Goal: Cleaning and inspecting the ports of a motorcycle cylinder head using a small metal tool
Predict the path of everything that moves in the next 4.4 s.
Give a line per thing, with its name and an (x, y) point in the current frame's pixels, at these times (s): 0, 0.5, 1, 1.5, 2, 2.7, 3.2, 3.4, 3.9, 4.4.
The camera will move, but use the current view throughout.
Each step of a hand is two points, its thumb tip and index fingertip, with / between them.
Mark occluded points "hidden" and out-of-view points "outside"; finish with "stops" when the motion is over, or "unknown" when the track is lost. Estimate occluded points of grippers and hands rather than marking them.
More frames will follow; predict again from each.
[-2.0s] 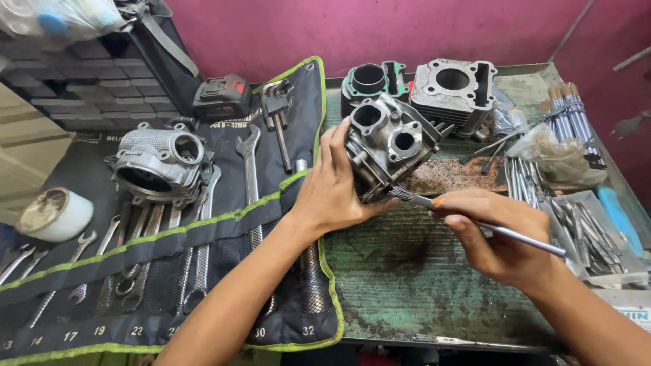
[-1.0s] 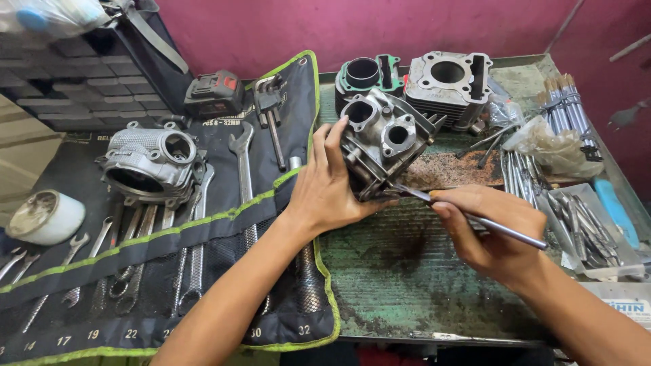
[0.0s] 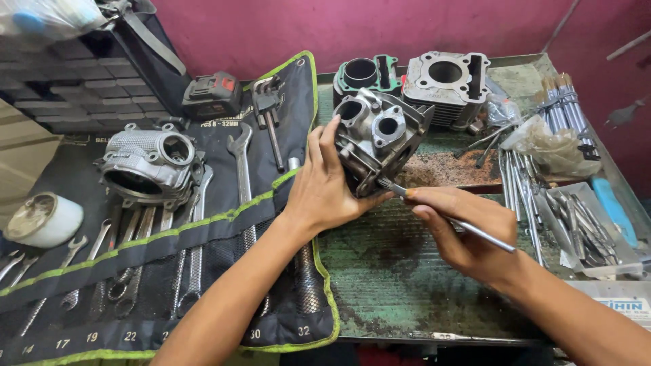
dark metal cylinder head: (377, 138) (377, 138) (380, 139) (377, 139) (379, 145) (379, 146) (379, 146) (377, 145) (386, 150) (387, 150)
thin silver-handled brush: (448, 216) (452, 208) (460, 215) (451, 220) (455, 214) (415, 221) (409, 222) (415, 219) (455, 228) (442, 230)
left hand: (391, 199)/(333, 118) (391, 198)/(335, 118) (389, 204)/(339, 117) (385, 200)/(334, 118) (394, 206)/(337, 121) (388, 205)/(341, 127) (388, 203)/(342, 127) (389, 203)/(340, 125) (389, 206)/(348, 128) (388, 205)/(349, 129)
right hand: (420, 214)/(412, 199) (428, 206)/(424, 189) (435, 216)/(432, 201) (426, 224)/(422, 204) (442, 215)/(438, 191) (426, 234)/(398, 211) (426, 242)/(392, 216) (427, 235)/(395, 214) (439, 230)/(426, 214) (426, 228)/(418, 211)

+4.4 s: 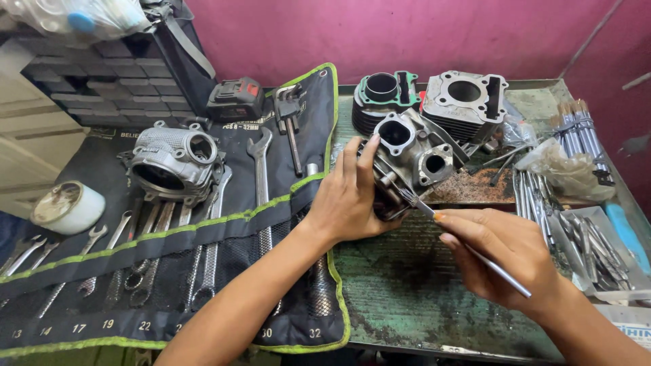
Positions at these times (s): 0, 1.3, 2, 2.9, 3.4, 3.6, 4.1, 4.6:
thin silver-handled brush: (464, 242) (463, 250) (463, 249) (453, 251) (447, 246) (462, 253) (452, 240) (479, 244)
right hand: (448, 239)/(440, 222) (452, 251)/(438, 230) (453, 249)/(439, 228) (438, 248)/(424, 231) (438, 241)/(424, 223) (449, 253)/(434, 232) (444, 234)/(430, 215) (465, 241)/(452, 219)

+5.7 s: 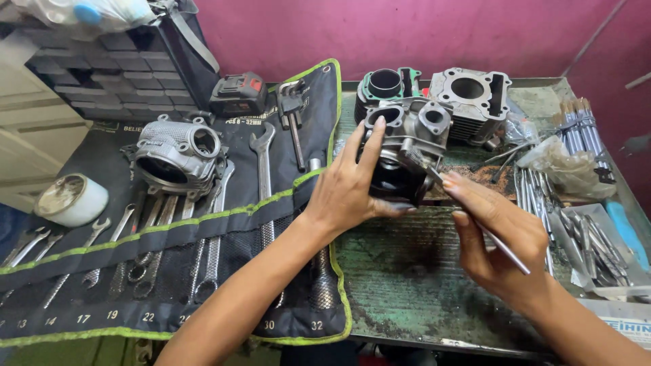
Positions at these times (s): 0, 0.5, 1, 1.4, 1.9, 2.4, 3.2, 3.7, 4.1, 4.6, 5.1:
dark metal cylinder head: (404, 150) (389, 146) (432, 154) (433, 161) (425, 161) (410, 154) (430, 167) (431, 169) (435, 173) (429, 167) (431, 167)
thin silver-handled brush: (466, 209) (499, 185) (542, 168) (524, 173) (531, 221) (505, 197) (542, 190) (529, 207) (508, 211) (546, 207) (541, 178)
left hand: (407, 215)/(379, 122) (369, 170)/(360, 118) (417, 192)/(426, 151) (426, 217)/(382, 129) (428, 215)/(396, 137) (415, 198)/(375, 129) (424, 239)/(398, 150) (422, 238)/(400, 151) (421, 237)/(403, 155) (421, 239)/(393, 147) (420, 236)/(395, 150)
right hand: (459, 213)/(449, 188) (492, 188)/(488, 161) (532, 160)/(520, 155) (514, 168)/(492, 160) (529, 227)/(507, 194) (495, 200)/(491, 178) (530, 181)/(526, 170) (527, 194)/(514, 187) (494, 208)/(479, 196) (535, 201)/(533, 189) (531, 179)/(539, 166)

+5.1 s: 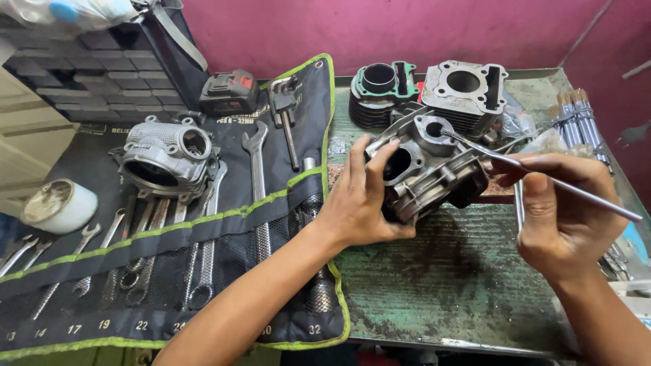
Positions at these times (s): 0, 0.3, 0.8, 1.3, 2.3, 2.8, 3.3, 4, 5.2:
dark metal cylinder head: (427, 164) (432, 172) (427, 164) (411, 152) stops
thin silver-handled brush: (540, 174) (564, 173) (564, 186) (527, 185) (547, 183) (518, 176) (520, 186) (530, 179) (518, 181)
left hand: (417, 234)/(390, 147) (417, 238)/(401, 155) (412, 230)/(391, 146) (415, 202)/(368, 130) (415, 203)/(366, 130) stops
right hand: (530, 175)/(539, 161) (578, 165)/(570, 166) (577, 181)/(561, 174) (522, 179)/(509, 171) (540, 170)/(534, 161) (511, 171)/(501, 162) (510, 176)/(499, 179) (519, 173)/(504, 163) (508, 181)/(495, 166)

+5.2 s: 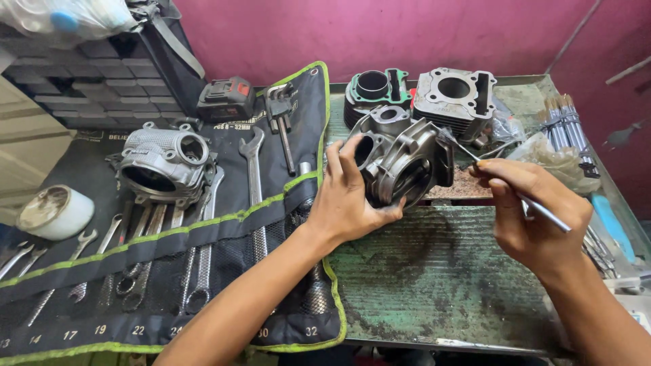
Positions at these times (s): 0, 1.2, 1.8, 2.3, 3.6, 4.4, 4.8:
dark metal cylinder head: (402, 157) (402, 158) (398, 163) (413, 173) (402, 166) (388, 154) (400, 164)
thin silver-handled brush: (506, 181) (497, 192) (517, 173) (527, 165) (515, 184) (519, 178) (497, 189)
left hand: (406, 203)/(361, 139) (407, 207)/(360, 141) (397, 192)/(353, 133) (406, 205)/(384, 137) (393, 177)/(367, 131) (392, 194)/(344, 132) (400, 215)/(361, 135)
right hand: (496, 181)/(484, 167) (487, 188)/(479, 185) (505, 169)/(493, 160) (519, 162)/(508, 154) (504, 184)/(503, 164) (515, 180)/(513, 163) (491, 187)/(484, 176)

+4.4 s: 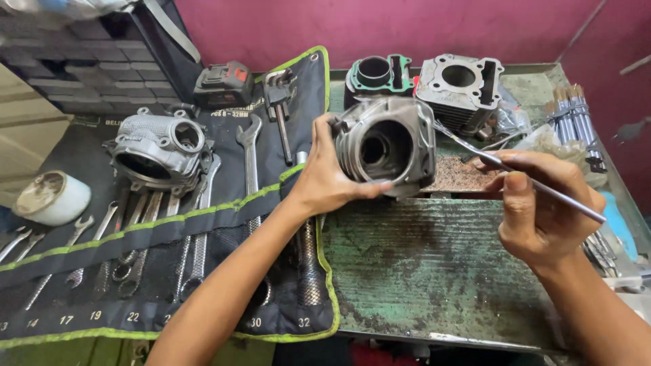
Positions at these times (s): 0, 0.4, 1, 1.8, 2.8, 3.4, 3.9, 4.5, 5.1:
dark metal cylinder head: (384, 145) (397, 156) stops
thin silver-handled brush: (519, 173) (496, 184) (466, 194) (461, 195) (477, 184) (484, 176) (515, 165) (508, 172) (502, 167)
left hand: (387, 187)/(340, 121) (395, 208)/(357, 125) (390, 217)/(359, 118) stops
right hand: (514, 175)/(513, 156) (489, 182)/(483, 170) (453, 195)/(445, 184) (449, 197)/(438, 186) (480, 188)/(468, 173) (484, 178)/(473, 166) (513, 158)/(504, 152) (504, 162)/(499, 159) (495, 161)/(492, 155)

